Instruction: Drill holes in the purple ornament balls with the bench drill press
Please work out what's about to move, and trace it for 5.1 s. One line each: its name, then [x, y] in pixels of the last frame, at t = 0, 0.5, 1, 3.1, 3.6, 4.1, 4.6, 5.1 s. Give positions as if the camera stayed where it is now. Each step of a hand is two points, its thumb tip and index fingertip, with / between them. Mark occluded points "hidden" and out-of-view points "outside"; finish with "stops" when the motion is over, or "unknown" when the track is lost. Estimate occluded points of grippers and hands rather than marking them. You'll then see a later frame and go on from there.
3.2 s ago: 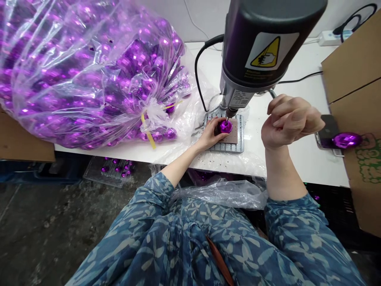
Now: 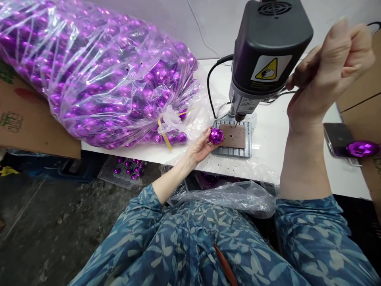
purple ornament ball: [216, 136] [217, 136] [217, 138] [316, 217] hidden hidden hidden hidden
purple ornament ball: hidden hidden hidden hidden hidden hidden [207, 126] [220, 134]
left hand: [210, 128]/[215, 129] [211, 130]/[216, 130] [211, 133]/[216, 133] [334, 244]/[332, 222] [199, 127]/[203, 126] [196, 117]/[197, 112] [198, 116]/[207, 118] [222, 134]/[218, 127]
right hand: [351, 23]/[329, 62] [345, 25]/[323, 62] [340, 16]/[317, 63] unknown

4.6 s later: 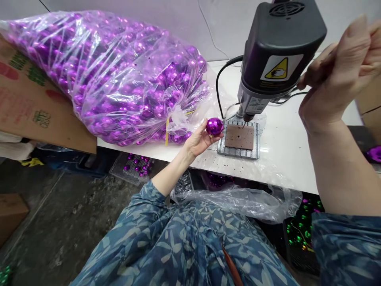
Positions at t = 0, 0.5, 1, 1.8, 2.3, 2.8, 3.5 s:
drill press feed lever: [308, 88] [306, 93] [308, 93] [308, 93] [294, 97] [289, 101] [288, 105]
purple ornament ball: [214, 126] [228, 135] [236, 130] [240, 134] stops
left hand: [206, 117]/[215, 119] [230, 134]/[226, 128] [239, 133]/[237, 122] [246, 141]/[242, 128] stops
right hand: [364, 19]/[345, 59] [360, 21]/[340, 58] [359, 29]/[342, 61] [370, 29]/[346, 57] [344, 75]/[305, 107] [329, 98]/[306, 119] [308, 119]/[292, 128]

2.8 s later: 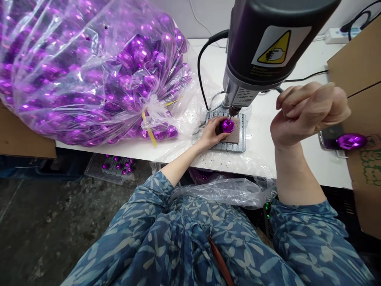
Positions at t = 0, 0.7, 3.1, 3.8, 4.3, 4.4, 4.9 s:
drill press feed lever: [281, 91] [278, 95] [303, 73] [306, 79] stops
purple ornament ball: hidden hidden [191, 110] [212, 131] [213, 121] [211, 123] [216, 119]
left hand: [232, 134]/[229, 120] [232, 134]/[229, 120] [192, 108]/[192, 102] [210, 126]/[212, 123] [213, 120]/[213, 116] [212, 118]/[212, 118] [217, 120]/[213, 114]
right hand: [329, 90]/[296, 112] [299, 113]/[279, 121] unknown

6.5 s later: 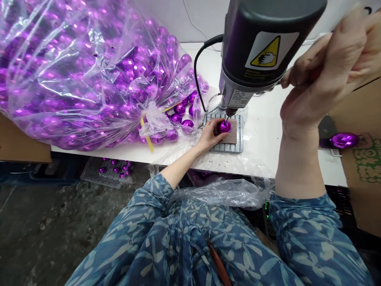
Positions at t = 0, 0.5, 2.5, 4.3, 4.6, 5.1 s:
drill press feed lever: [289, 79] [275, 92] [291, 86] [297, 84] [297, 84] [287, 83]
left hand: [228, 133]/[225, 120] [229, 134]/[225, 120] [187, 125]/[193, 120] [226, 128]/[220, 118] [228, 135]/[225, 122] [229, 132]/[225, 122]
right hand: [374, 19]/[325, 64] [316, 86]/[293, 109] outside/[323, 51] [377, 2]/[330, 48] [373, 5]/[330, 47] [369, 20]/[305, 55]

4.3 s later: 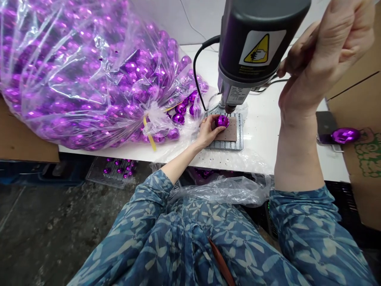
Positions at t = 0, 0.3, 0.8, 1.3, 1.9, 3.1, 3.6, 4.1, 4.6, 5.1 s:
drill press feed lever: [289, 79] [289, 78] [280, 77] [271, 87] [268, 91] hidden hidden hidden [289, 78] [291, 77]
purple ornament ball: hidden hidden hidden hidden hidden hidden [186, 106] [207, 125] [216, 122] [221, 124]
left hand: [226, 127]/[220, 117] [229, 133]/[225, 120] [229, 130]/[225, 120] [229, 130]/[225, 120] [231, 130]/[223, 120] [189, 127]/[195, 121] [195, 112]/[185, 98] [200, 116]/[209, 121] [220, 124]/[214, 114] [224, 131]/[223, 116]
right hand: [352, 0]/[319, 43] [349, 3]/[319, 42] [347, 17]/[296, 51] [318, 80]/[276, 101] [288, 110]/[271, 119] unknown

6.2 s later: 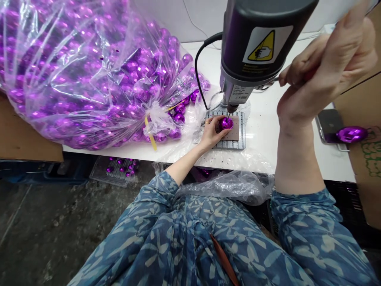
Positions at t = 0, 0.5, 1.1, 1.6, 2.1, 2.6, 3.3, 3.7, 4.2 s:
drill press feed lever: [284, 78] [275, 84] [274, 88] [274, 89] [291, 71] [292, 74] stops
purple ornament ball: [226, 123] [226, 123] [226, 124] [226, 123] [217, 159] hidden hidden hidden hidden
purple ornament ball: hidden hidden hidden hidden hidden hidden [200, 116] [210, 124] [218, 119]
left hand: [231, 130]/[225, 118] [230, 130]/[225, 118] [230, 130]/[225, 118] [231, 130]/[225, 118] [224, 166]/[219, 153] [189, 118]/[192, 114] [194, 105]/[204, 112] [212, 123]/[210, 116] [222, 123]/[218, 112]
right hand: [365, 19]/[302, 41] [324, 68]/[301, 99] [300, 99]/[293, 111] [300, 94]/[285, 112] outside/[326, 46] outside/[322, 42] outside/[323, 43] outside/[321, 40] outside/[325, 44]

